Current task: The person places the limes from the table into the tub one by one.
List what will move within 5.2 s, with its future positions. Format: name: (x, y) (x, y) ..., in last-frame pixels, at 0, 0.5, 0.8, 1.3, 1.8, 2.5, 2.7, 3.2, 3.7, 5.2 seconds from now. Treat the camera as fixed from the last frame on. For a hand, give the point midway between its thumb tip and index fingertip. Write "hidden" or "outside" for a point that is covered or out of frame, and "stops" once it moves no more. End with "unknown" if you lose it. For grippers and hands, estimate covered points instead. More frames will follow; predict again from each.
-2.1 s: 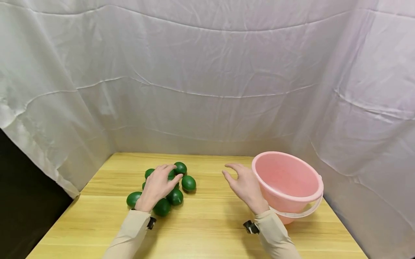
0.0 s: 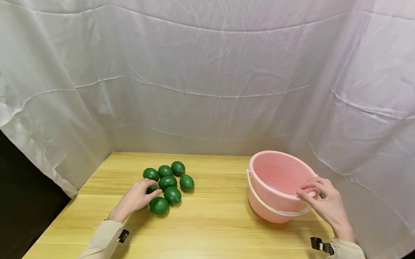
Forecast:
green lime: (159, 206) (159, 206) (161, 204) (160, 206) (157, 203) (164, 183) (166, 181) (170, 174) (183, 170) (215, 164)
left hand: (162, 189) (163, 197) (165, 203) (165, 209) (163, 206) (173, 183) (174, 181) (181, 173) (192, 168) (225, 164)

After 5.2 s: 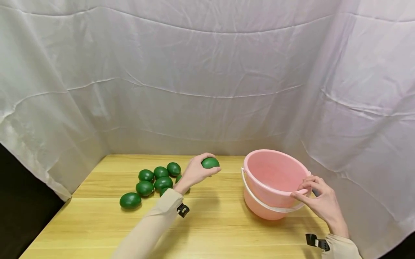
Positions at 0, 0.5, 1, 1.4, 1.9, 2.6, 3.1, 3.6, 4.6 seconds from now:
green lime: (210, 163) (216, 157) (227, 154) (241, 157) (255, 163) (260, 167) (260, 167) hidden hidden
left hand: (220, 163) (226, 155) (237, 153) (251, 155) (264, 162) (269, 165) (268, 168) (269, 168) (249, 163)

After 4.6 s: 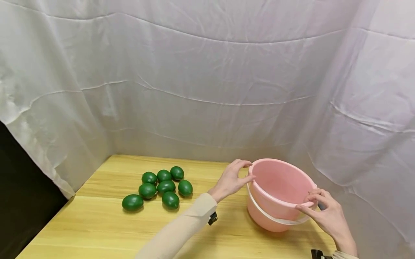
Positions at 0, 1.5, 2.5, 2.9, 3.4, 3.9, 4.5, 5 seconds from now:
green lime: (171, 200) (171, 200) (173, 200) (174, 200) (176, 201) (176, 202) (175, 196) (178, 184)
left hand: (255, 171) (197, 180) (179, 198) (176, 200) (179, 202) (178, 203) (180, 199) (185, 185)

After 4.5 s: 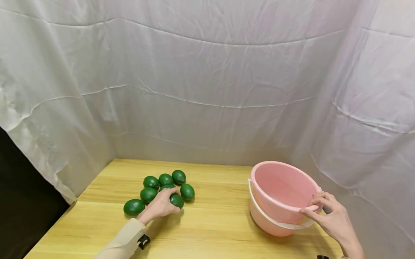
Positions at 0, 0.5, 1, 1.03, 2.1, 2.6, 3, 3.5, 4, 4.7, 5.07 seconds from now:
green lime: (176, 201) (179, 188) (187, 182) (188, 182) (211, 173) (227, 173) (238, 172) (249, 169) (263, 175) (268, 179) (270, 179)
left hand: (182, 203) (186, 189) (196, 182) (197, 182) (220, 172) (235, 174) (246, 172) (255, 169) (270, 174) (276, 179) (276, 180)

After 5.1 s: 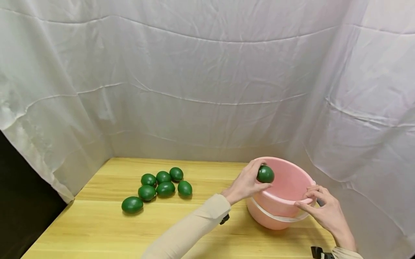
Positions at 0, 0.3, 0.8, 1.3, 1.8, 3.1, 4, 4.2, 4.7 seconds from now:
green lime: (265, 174) (265, 175) (266, 175) (272, 185) (279, 196) hidden hidden hidden hidden
left hand: (271, 175) (271, 175) (271, 175) (271, 175) (272, 176) (238, 170) (205, 172) (197, 172) (186, 178)

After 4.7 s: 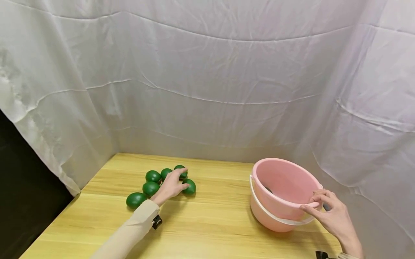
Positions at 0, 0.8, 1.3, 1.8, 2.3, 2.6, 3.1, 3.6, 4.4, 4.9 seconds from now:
green lime: (189, 187) (190, 187) (195, 188) (199, 191) (201, 191) (203, 185) (207, 176) (214, 170) (225, 162) (235, 157)
left hand: (190, 176) (192, 184) (199, 186) (205, 193) (206, 194) (209, 187) (215, 178) (224, 169) (235, 162) (246, 158)

